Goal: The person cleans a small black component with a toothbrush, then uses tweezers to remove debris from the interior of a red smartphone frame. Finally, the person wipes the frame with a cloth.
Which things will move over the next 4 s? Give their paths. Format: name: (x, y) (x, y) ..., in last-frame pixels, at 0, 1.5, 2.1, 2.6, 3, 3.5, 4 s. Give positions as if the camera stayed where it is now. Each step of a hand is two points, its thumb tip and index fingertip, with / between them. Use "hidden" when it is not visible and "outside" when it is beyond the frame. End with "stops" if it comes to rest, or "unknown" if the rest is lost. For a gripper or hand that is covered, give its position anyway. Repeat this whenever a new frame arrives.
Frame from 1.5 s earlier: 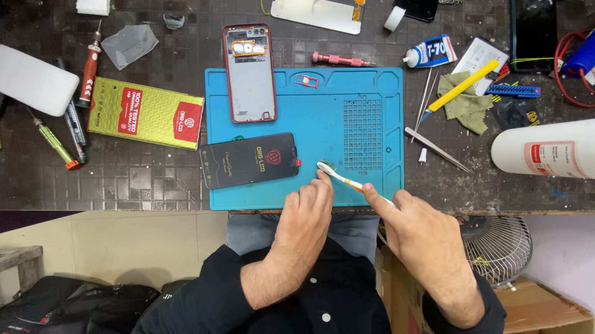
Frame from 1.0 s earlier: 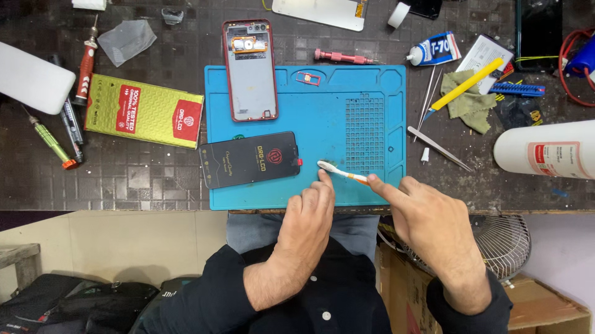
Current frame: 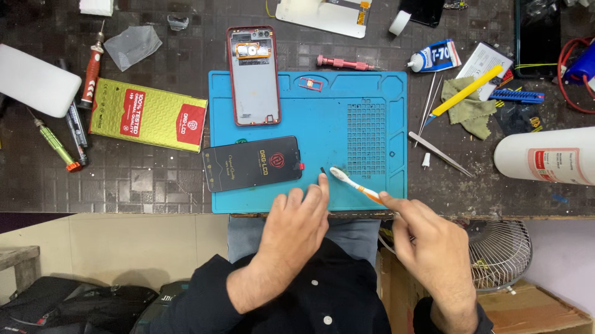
white and orange toothbrush: (377, 198) (370, 203) (370, 199) (376, 179) (377, 182) (385, 176) (388, 168)
right hand: (398, 217)/(385, 196) (386, 225)/(375, 198) (369, 206)/(380, 199) (365, 183)/(356, 158) (352, 183)/(329, 156) (351, 180)/(334, 168) (349, 172)/(335, 162)

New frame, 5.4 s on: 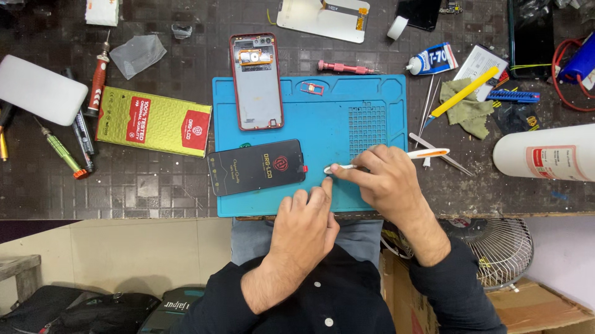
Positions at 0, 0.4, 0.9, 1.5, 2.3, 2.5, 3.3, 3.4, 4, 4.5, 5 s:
white and orange toothbrush: (387, 161) (389, 162) (391, 169) (392, 176) (389, 174) (387, 169) (388, 171) (389, 175) (386, 177) (385, 178) (401, 156)
right hand: (354, 171)/(335, 168) (357, 171)/(335, 165) (352, 177)/(336, 170) (355, 177)/(337, 170) (356, 176)/(336, 171) (358, 176)/(337, 168) (359, 179)/(338, 171) (358, 180)/(336, 172) (356, 181)/(336, 172) (357, 183)/(334, 173) (373, 152)/(359, 134)

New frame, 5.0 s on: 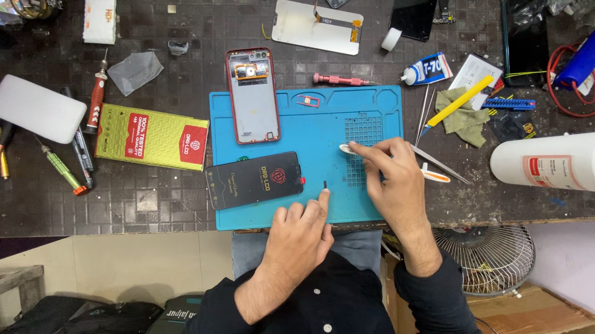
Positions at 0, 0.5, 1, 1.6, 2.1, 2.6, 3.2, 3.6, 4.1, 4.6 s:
white and orange toothbrush: (394, 164) (383, 177) (384, 192) (385, 196) (380, 197) (387, 208) (387, 202) (398, 198) (392, 205) (381, 219)
small black component: (325, 185) (325, 184) (325, 184) (326, 183) (323, 185) (344, 189) (344, 181) (348, 190) (327, 199) (326, 199)
left hand: (328, 227)/(324, 190) (327, 227)/(322, 190) (324, 233)/(325, 196) (326, 240)/(319, 199) (318, 234)/(313, 204) (336, 203)/(332, 169) (343, 187)/(345, 183) (342, 199)/(338, 195) (326, 210)/(314, 207) (325, 228)/(319, 203)
right hand: (367, 161)/(352, 143) (356, 180)/(333, 166) (354, 194)/(335, 181) (355, 196)/(332, 182) (351, 196)/(330, 184) (367, 197)/(354, 181) (366, 191)/(356, 173) (380, 181)/(381, 166) (378, 200)/(373, 172) (361, 219)/(344, 194)

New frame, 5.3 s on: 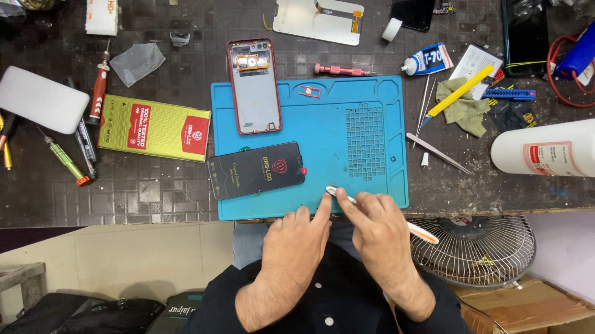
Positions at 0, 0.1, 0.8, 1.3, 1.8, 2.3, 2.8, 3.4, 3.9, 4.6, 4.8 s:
white and orange toothbrush: (382, 215) (383, 213) (386, 208) (387, 173) (386, 173) (393, 173) (397, 177) stops
small black component: (328, 190) (328, 190) (329, 189) (329, 189) (320, 184) (331, 173) (345, 183) (322, 179) (339, 193) (368, 217) (374, 230)
left hand: (328, 225)/(323, 197) (327, 226)/(322, 197) (337, 230)/(322, 199) (332, 238)/(323, 196) (320, 213)/(311, 188) (319, 190)/(328, 183) (334, 193)/(341, 188) (305, 176)/(307, 172) (294, 178)/(296, 172) (362, 224)/(373, 205) (365, 233)/(373, 215)
right hand: (359, 216)/(339, 189) (361, 215)/(341, 188) (364, 206)/(348, 179) (335, 192)/(327, 180) (340, 186)/(341, 179) (356, 188)/(357, 164) (350, 182)/(351, 178) (345, 178)/(346, 165) (319, 180)/(321, 173) (378, 215)/(376, 228) (386, 229)/(382, 238)

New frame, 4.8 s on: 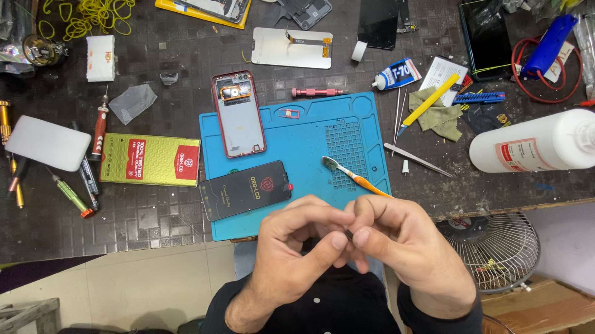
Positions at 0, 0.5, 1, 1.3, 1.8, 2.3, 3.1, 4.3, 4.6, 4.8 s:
small black component: (349, 234) (351, 241) (348, 241) (346, 241) (345, 241) (348, 243) (331, 213) (318, 209) (318, 211) (333, 207)
left hand: (341, 237)/(348, 220) (342, 245)/(348, 230) (343, 249)/(350, 237) (331, 236)/(336, 236) (331, 237)/(339, 242) (332, 243)/(342, 245) (285, 224)/(283, 199) (313, 214)/(308, 209) (313, 217)/(306, 211) (304, 213)/(299, 210)
right hand: (358, 231)/(360, 241) (360, 239)/(365, 253) (362, 241)/(369, 258) (373, 248)/(354, 249) (352, 246)/(356, 247) (362, 245)/(357, 247) (337, 214)/(339, 216) (320, 212)/(325, 212) (321, 215)/(326, 213) (338, 209)/(340, 211)

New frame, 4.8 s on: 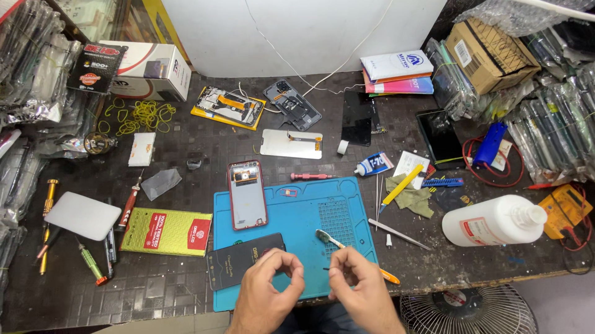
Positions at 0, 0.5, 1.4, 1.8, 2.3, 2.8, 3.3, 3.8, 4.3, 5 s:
small black component: (326, 269) (341, 266) (330, 268) (337, 270) (342, 268) (341, 269) (338, 269) (337, 271) (333, 268) (330, 270)
left hand: (300, 273)/(295, 270) (241, 250)/(242, 258) (318, 267)/(318, 252) (333, 270)/(330, 266) (307, 262)/(303, 264) (245, 269)/(222, 227) (247, 276)/(223, 239) (247, 277)/(232, 237) (250, 276)/(238, 233) (251, 269)/(238, 224)
right hand: (330, 271)/(333, 273) (347, 265)/(347, 272) (337, 270)/(337, 270) (340, 271)/(340, 272) (347, 267)/(345, 273) (346, 269)/(343, 273) (342, 269)/(340, 274) (342, 269)/(339, 273) (339, 268)/(338, 273) (334, 268)/(337, 266)

